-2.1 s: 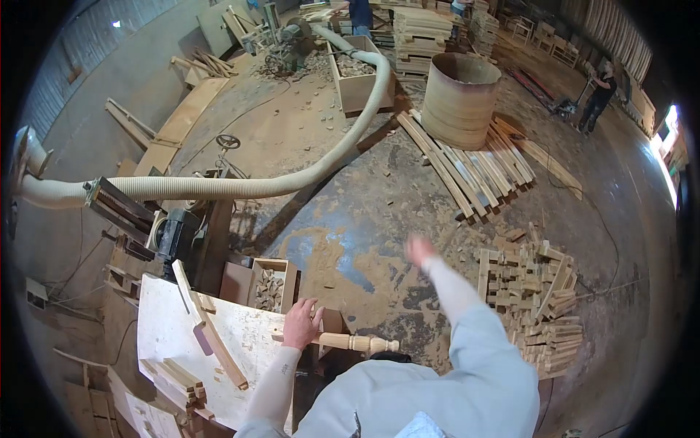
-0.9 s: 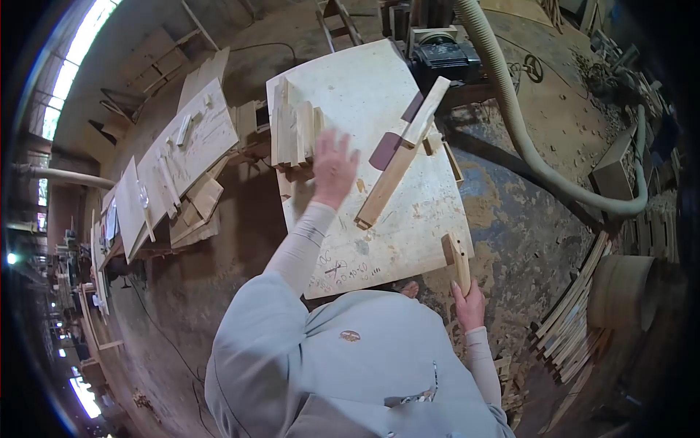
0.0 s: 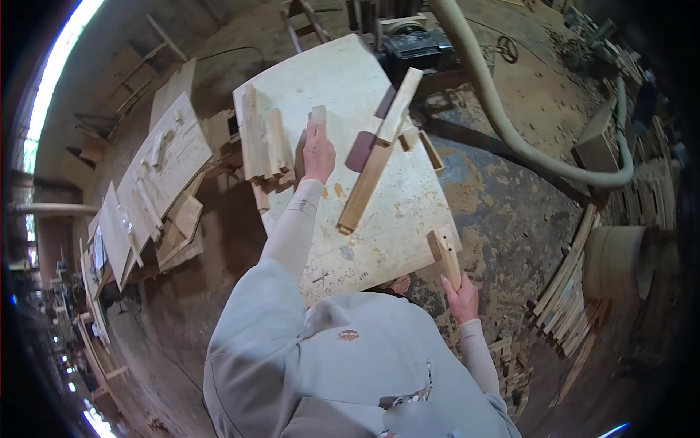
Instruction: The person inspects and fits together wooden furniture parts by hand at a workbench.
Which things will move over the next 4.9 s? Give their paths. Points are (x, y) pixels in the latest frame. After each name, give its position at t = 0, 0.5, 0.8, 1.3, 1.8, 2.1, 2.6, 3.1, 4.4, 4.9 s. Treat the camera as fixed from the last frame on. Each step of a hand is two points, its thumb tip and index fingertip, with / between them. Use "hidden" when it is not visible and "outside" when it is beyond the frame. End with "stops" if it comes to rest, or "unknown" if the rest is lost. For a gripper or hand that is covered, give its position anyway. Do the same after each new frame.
sliding plywood saw table with fence and turned handle: (345, 175) (348, 173) (353, 172) (350, 169) (350, 163) (342, 135) (334, 112) (338, 124) (342, 129) (339, 122)
short pale wooden block: (317, 126) (383, 102) (385, 102) (383, 101) (381, 95) (369, 73) (357, 55) (363, 64) (371, 64) (361, 62)
left hand: (326, 140)/(323, 119) (382, 109)/(381, 93) (380, 112)/(373, 106) (374, 116)/(367, 110) (377, 104)/(369, 99) (367, 81)/(359, 77) (356, 60)/(351, 59) (362, 73)/(358, 69) (366, 70)/(361, 71) (362, 64)/(357, 65)
right hand: (444, 279)/(454, 279) (442, 276)/(452, 273) (445, 270)/(454, 262) (442, 271)/(451, 266) (440, 266)/(449, 263) (431, 233)/(441, 232) (418, 195)/(430, 200) (426, 213)/(436, 217) (429, 227)/(438, 226) (424, 214)/(433, 217)

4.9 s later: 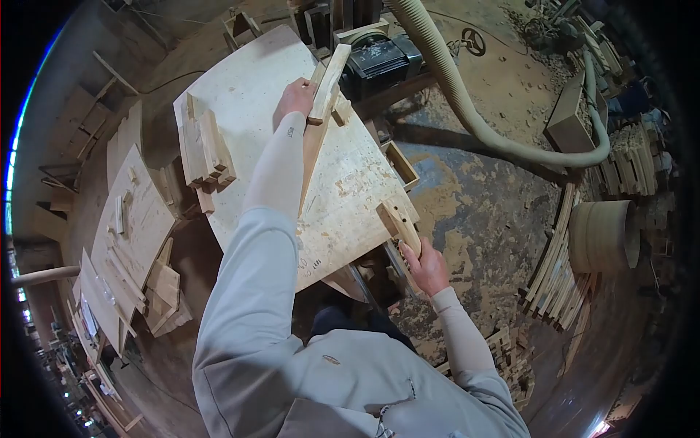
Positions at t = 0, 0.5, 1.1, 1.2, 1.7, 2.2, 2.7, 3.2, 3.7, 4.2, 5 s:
sliding plywood saw table with fence and turned handle: (297, 157) (296, 159) (317, 202) (314, 199) (292, 154) (296, 155) (292, 152) (292, 156) (318, 203) (304, 170) (297, 155)
short pale wooden block: (314, 83) (316, 84) (335, 122) (332, 119) (321, 83) (321, 75) (313, 78) (319, 77) (339, 108) (331, 84) (319, 77)
left hand: (315, 84)/(309, 86) (315, 89)/(309, 85) (327, 127)/(320, 122) (330, 125)/(325, 124) (319, 86)/(314, 89) (318, 77)/(313, 79) (313, 79)/(307, 79) (312, 81)/(308, 76) (335, 110)/(332, 111) (327, 84)/(323, 87) (320, 72)/(318, 75)
right hand: (405, 248)/(416, 247) (406, 248)/(418, 250) (429, 291)/(439, 289) (427, 290)/(437, 288) (405, 252)/(418, 252) (405, 250)/(417, 248) (403, 242)/(414, 243) (405, 250)/(416, 248) (429, 298)/(437, 293) (416, 270)/(425, 265) (405, 248)/(416, 249)

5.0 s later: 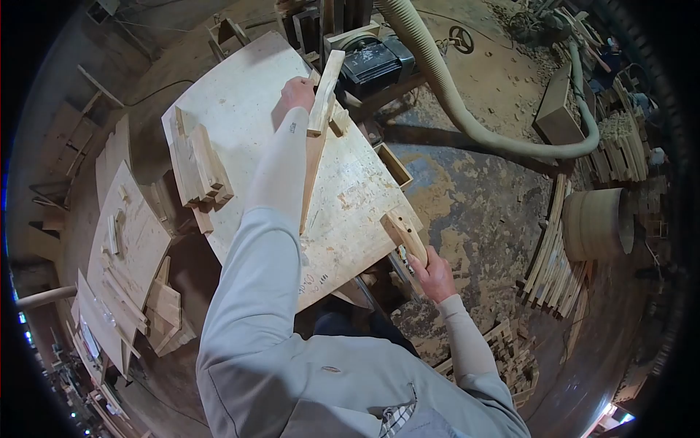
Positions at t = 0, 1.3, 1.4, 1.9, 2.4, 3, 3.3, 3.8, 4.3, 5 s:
sliding plywood saw table with fence and turned handle: (295, 170) (309, 189) (309, 189) (309, 189) (309, 189) (309, 189) (305, 216) (302, 225) (302, 221) (309, 217)
short pale wooden block: (311, 85) (484, 281) (494, 286) hidden hidden hidden hidden hidden hidden hidden
short tan wooden block: (207, 158) hidden hidden hidden hidden hidden hidden (231, 181) (278, 141) (327, 128)
left hand: (312, 80)/(309, 83) (478, 279)/(481, 270) (480, 278)/(483, 268) (466, 260)/(460, 247) (462, 263)/(457, 251) (460, 261)/(460, 249) (359, 256)/(351, 241) (250, 211)/(224, 198) (272, 178)/(267, 153) (322, 141)/(314, 130)
right hand: (411, 257)/(421, 256) (489, 287)/(488, 277) (495, 290)/(495, 281) (452, 326)/(455, 322) (621, 226)/(621, 222) (435, 303)/(438, 284) (432, 298)/(441, 288) stops

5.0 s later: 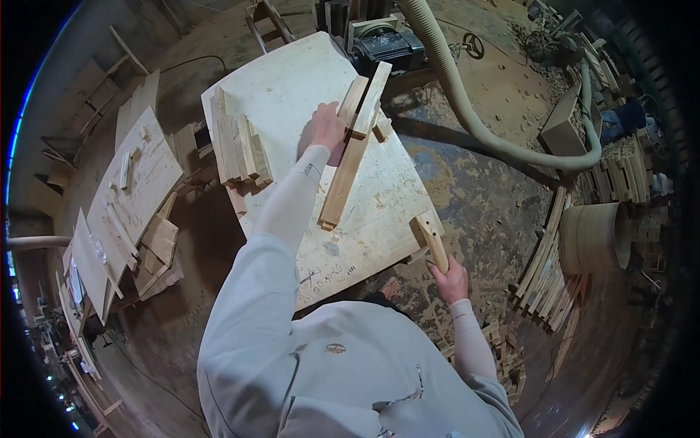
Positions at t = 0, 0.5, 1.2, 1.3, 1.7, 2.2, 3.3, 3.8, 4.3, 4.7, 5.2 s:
sliding plywood saw table with fence and turned handle: (326, 173) (333, 170) (316, 127) (314, 125) (314, 129) (310, 128) (324, 150) (315, 127) (314, 125) (316, 148) (330, 164)
short tan wooden block: (349, 105) (353, 101) (335, 68) (334, 66) (333, 69) (337, 69) (348, 81) (337, 64) (334, 65) (335, 74) (350, 95)
left hand: (346, 111)/(339, 101) (352, 108)/(345, 105) (334, 73)/(328, 71) (334, 71)/(327, 69) (334, 71)/(329, 70) (335, 76)/(330, 72) (345, 86)/(339, 87) (337, 67)/(332, 70) (335, 67)/(332, 67) (334, 80)/(331, 74) (349, 99)/(342, 100)
right hand: (430, 264)/(441, 261) (429, 267)/(440, 265) (408, 223)/(420, 224) (407, 219)/(419, 221) (407, 218)/(418, 217) (409, 219)/(419, 217) (421, 247)/(431, 244) (408, 219)/(419, 222) (408, 214)/(419, 215) (416, 242)/(427, 241) (426, 259)/(436, 257)

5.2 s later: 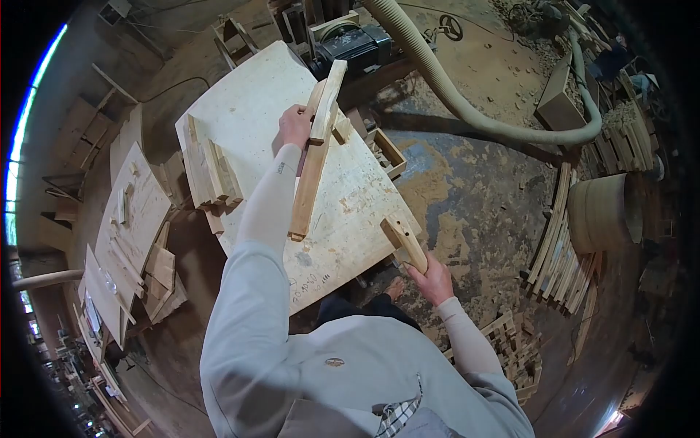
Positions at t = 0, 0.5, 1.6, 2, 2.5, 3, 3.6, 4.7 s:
sliding plywood saw table with fence and turned handle: (297, 178) (291, 156) (264, 133) (287, 171) (303, 185) (298, 161) (264, 122) (277, 143)
short tan wooden block: (313, 103) (310, 85) (296, 72) (309, 88) (321, 101) (318, 86) (296, 62) (339, 88)
left hand: (311, 108)/(307, 110) (309, 88)/(305, 93) (296, 73)/(293, 75) (305, 92)/(301, 85) (319, 103)/(315, 107) (317, 86)/(315, 90) (294, 59)/(294, 63) (337, 92)/(336, 83)
right hand: (407, 266)/(420, 261) (400, 255)/(413, 250) (380, 224)/(396, 225) (402, 261)/(415, 257) (412, 278)/(426, 275) (407, 264)/(421, 264) (376, 215)/(391, 216) (392, 230)/(406, 224)

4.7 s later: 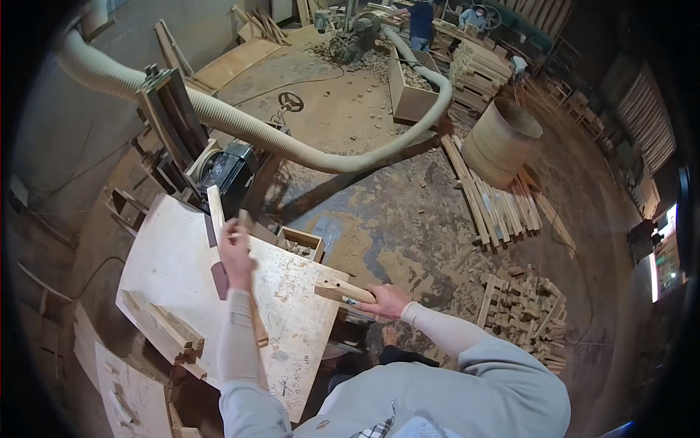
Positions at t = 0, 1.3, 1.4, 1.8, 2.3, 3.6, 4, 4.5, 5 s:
sliding plywood saw table with fence and turned handle: (227, 301) (273, 306) (273, 306) (273, 306) (273, 306) (245, 340) (244, 338) (246, 333) (247, 328)
short wooden block: hidden hidden hidden hidden hidden (186, 337) (218, 297) (221, 280) (224, 253)
left hand: (243, 230)/(238, 222) (390, 276)/(380, 271) (386, 276)/(377, 273) (383, 275)/(375, 271) (387, 278)/(379, 273) (201, 344)/(188, 333) (232, 312)/(220, 298) (234, 292)/(224, 293) (229, 259)/(223, 259)
right hand: (358, 306)/(364, 293) (454, 321)/(454, 320) (475, 244)/(477, 240) (495, 170)/(492, 166) (416, 322)/(406, 315) (398, 317)/(401, 302) (397, 318)/(402, 302) (393, 320)/(397, 303) (391, 320)/(396, 305)

